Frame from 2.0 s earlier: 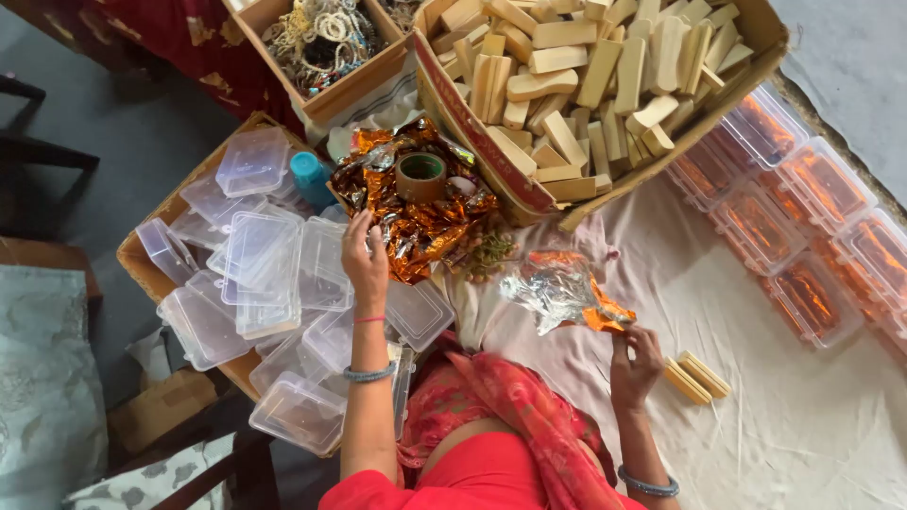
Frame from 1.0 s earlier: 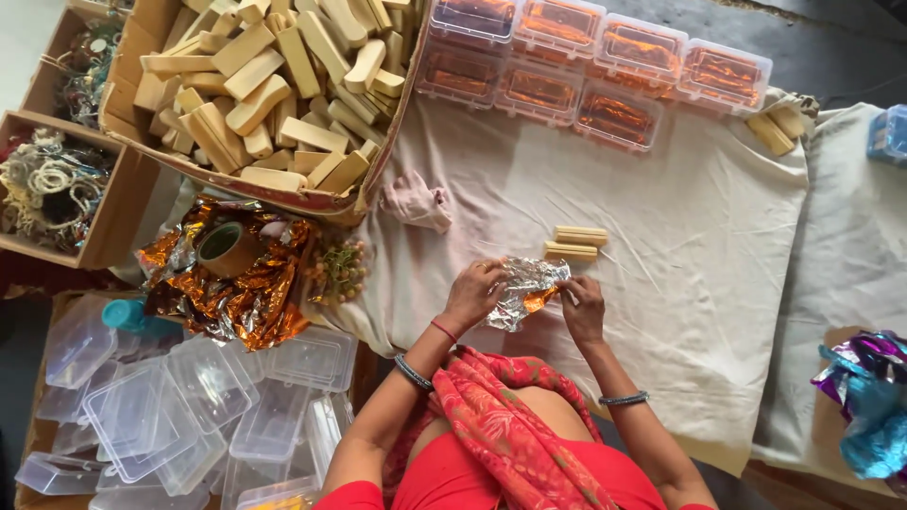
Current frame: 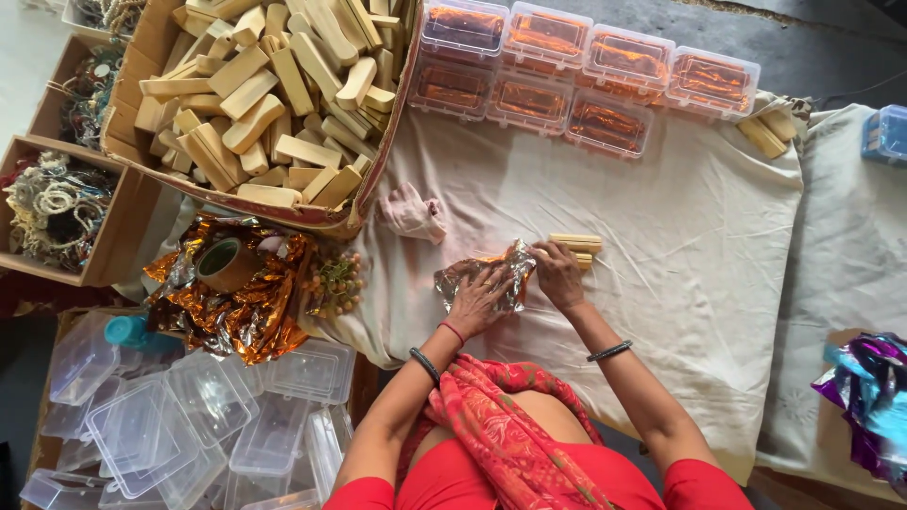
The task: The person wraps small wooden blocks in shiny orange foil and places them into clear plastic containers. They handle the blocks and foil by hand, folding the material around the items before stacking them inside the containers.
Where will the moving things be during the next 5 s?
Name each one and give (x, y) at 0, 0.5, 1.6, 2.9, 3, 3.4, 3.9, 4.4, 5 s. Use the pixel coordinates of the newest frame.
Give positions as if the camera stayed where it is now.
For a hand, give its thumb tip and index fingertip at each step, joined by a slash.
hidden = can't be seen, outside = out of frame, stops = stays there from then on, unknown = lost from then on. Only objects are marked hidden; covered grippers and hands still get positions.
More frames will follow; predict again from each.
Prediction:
orange and silver foil sheet: (485, 278) (489, 281) (508, 267) (522, 270) (525, 275) (526, 274) (517, 282) (523, 268) (517, 261)
small wooden block stack: (578, 261) (562, 263) (623, 285) stops
small wooden block stack: (577, 244) (579, 249) (643, 276) stops
left hand: (509, 313)/(512, 277) (509, 312)/(507, 280) (504, 285)/(508, 261) (515, 325)/(517, 280) (509, 326)/(512, 281) (492, 282)/(493, 267) (526, 252)/(526, 235) (533, 274)/(535, 241) (514, 277)/(532, 236)
right hand: (535, 260)/(527, 248) (553, 274)/(559, 254) (547, 273)/(548, 270) (513, 275)/(517, 249) (514, 271)/(520, 243) (508, 268)/(523, 232) (507, 272)/(525, 237) (500, 325)/(509, 284) (531, 269)/(538, 247)

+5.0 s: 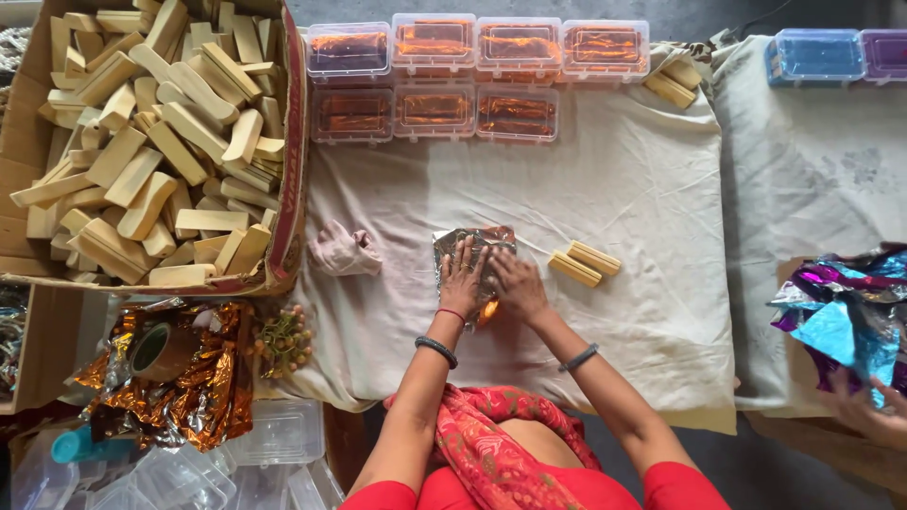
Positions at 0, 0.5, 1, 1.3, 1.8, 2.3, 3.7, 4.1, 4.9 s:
small wooden block stack: (575, 269) (567, 265) (562, 273) (471, 289) (470, 256) (472, 264) (480, 246) (480, 246) hidden
left hand: (479, 287)/(485, 243) (494, 306)/(482, 242) (489, 293)/(485, 243) (489, 288)/(485, 244) (488, 293)/(482, 253) (497, 332)/(488, 287) (494, 340)/(490, 280) (511, 342)/(515, 294) (462, 243)/(479, 209)
right hand: (490, 278)/(491, 255) (567, 277)/(573, 259) (564, 286)/(571, 273) (482, 297)/(483, 279) (481, 263)/(484, 247) (490, 269)/(477, 253) (499, 233)/(499, 229) (509, 229)/(510, 225) (510, 255)/(505, 246)

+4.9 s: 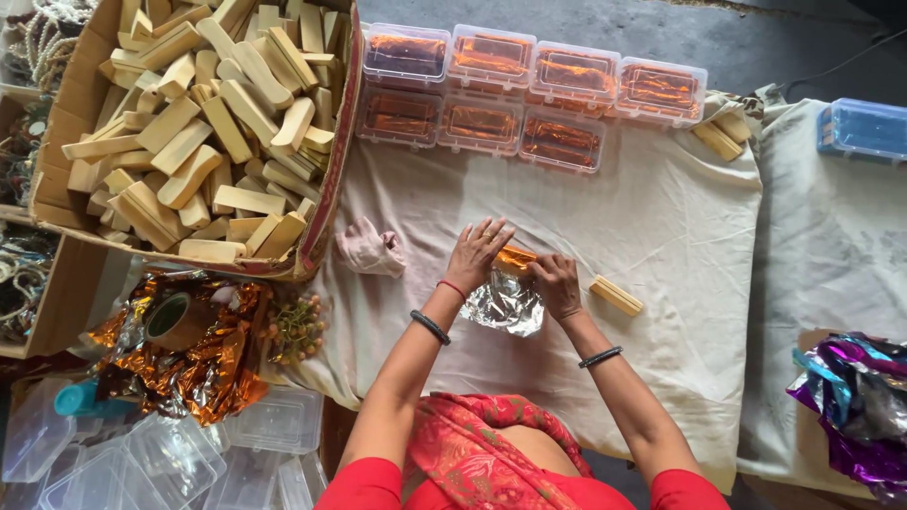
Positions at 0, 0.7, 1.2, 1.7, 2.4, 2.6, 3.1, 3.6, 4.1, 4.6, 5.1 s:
left hand: (487, 256)/(510, 225) (500, 254)/(504, 253) (495, 260)/(504, 251) (480, 258)/(475, 238) (460, 238)/(465, 246) (483, 230)/(471, 245) (503, 265)/(504, 243) (498, 261)/(498, 248) (510, 287)/(521, 263) (486, 261)/(481, 259) (496, 244)/(500, 251)
right hand: (533, 274)/(530, 265) (533, 276)/(527, 268) (573, 261)/(570, 249) (529, 269)/(528, 253) (531, 266)/(530, 251) (530, 269)/(528, 252) (530, 268)/(530, 252) (525, 266)/(530, 246) (528, 264)/(529, 252) stops

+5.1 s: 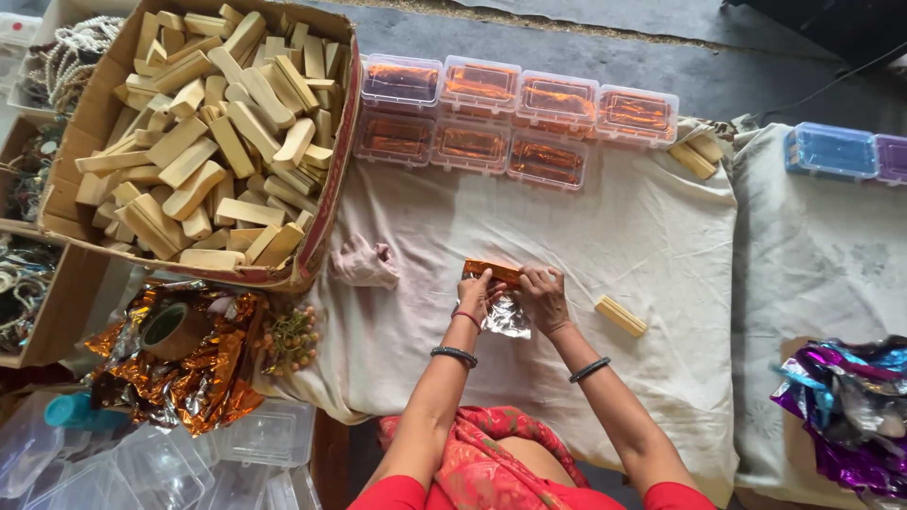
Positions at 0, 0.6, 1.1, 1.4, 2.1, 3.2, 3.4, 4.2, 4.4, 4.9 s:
orange and silver foil sheet: (500, 293) (491, 295) (491, 303) (490, 303) (487, 306) (485, 303) (481, 302) (495, 278) stops
left hand: (489, 267)/(492, 274) (502, 313)/(497, 305) (505, 363)/(524, 331) (509, 383)/(525, 347) (507, 385)/(526, 346) (509, 382)/(517, 345) (506, 382)/(517, 343) (522, 368)/(530, 327) stops
right hand: (515, 287)/(519, 279) (517, 289)/(514, 280) (509, 296)/(511, 277) (509, 294)/(512, 293) (502, 303)/(502, 286) (506, 314)/(501, 297) (506, 315)/(499, 302) (512, 285)/(518, 272) (511, 291)/(513, 281) (509, 300)/(509, 293)

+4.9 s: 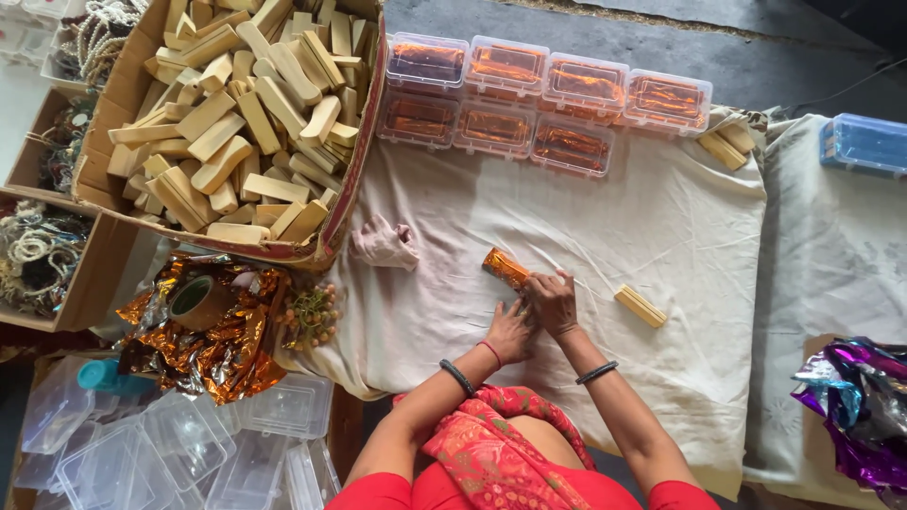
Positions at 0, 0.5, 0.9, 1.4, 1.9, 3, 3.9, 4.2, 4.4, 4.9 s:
orange and silver foil sheet: (509, 269) (511, 272) (510, 275) (509, 277) (518, 278) (542, 242) (554, 229) stops
small wooden block stack: (641, 306) (641, 306) (641, 306) (641, 306) (641, 306) (641, 306) (616, 309) (568, 292) (558, 278) (555, 273)
left hand: (532, 359)/(545, 318) (496, 275)/(496, 268) (489, 260)/(481, 262) (491, 265)/(487, 266) (507, 280)/(515, 259) (473, 305)/(465, 277) (478, 333)/(470, 300) (471, 335)/(468, 317) (388, 320)/(382, 304) (215, 355)/(215, 346)
right hand: (527, 286)/(528, 279) (528, 297)/(520, 283) (529, 299)/(517, 286) (527, 298)/(517, 286) (529, 299)/(518, 285) (562, 253)/(560, 240) (619, 323)/(629, 305) (575, 298)/(578, 278) (567, 285)/(567, 263) (452, 289)/(443, 272)

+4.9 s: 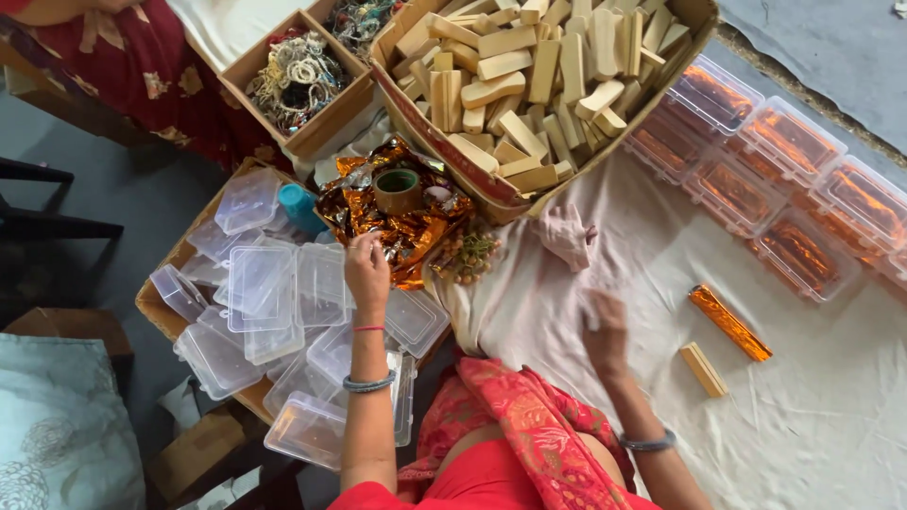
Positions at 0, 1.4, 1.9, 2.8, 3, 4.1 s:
left hand: (374, 241)/(376, 233) (366, 272)/(355, 258) (398, 262)/(361, 246) (377, 254)/(364, 235) (407, 264)/(387, 237) (402, 271)/(399, 247)
right hand: (586, 312)/(589, 292) (428, 241)/(421, 227) (375, 225)/(371, 211) (429, 266)/(418, 257) (439, 244)/(429, 235) (443, 288)/(448, 300)

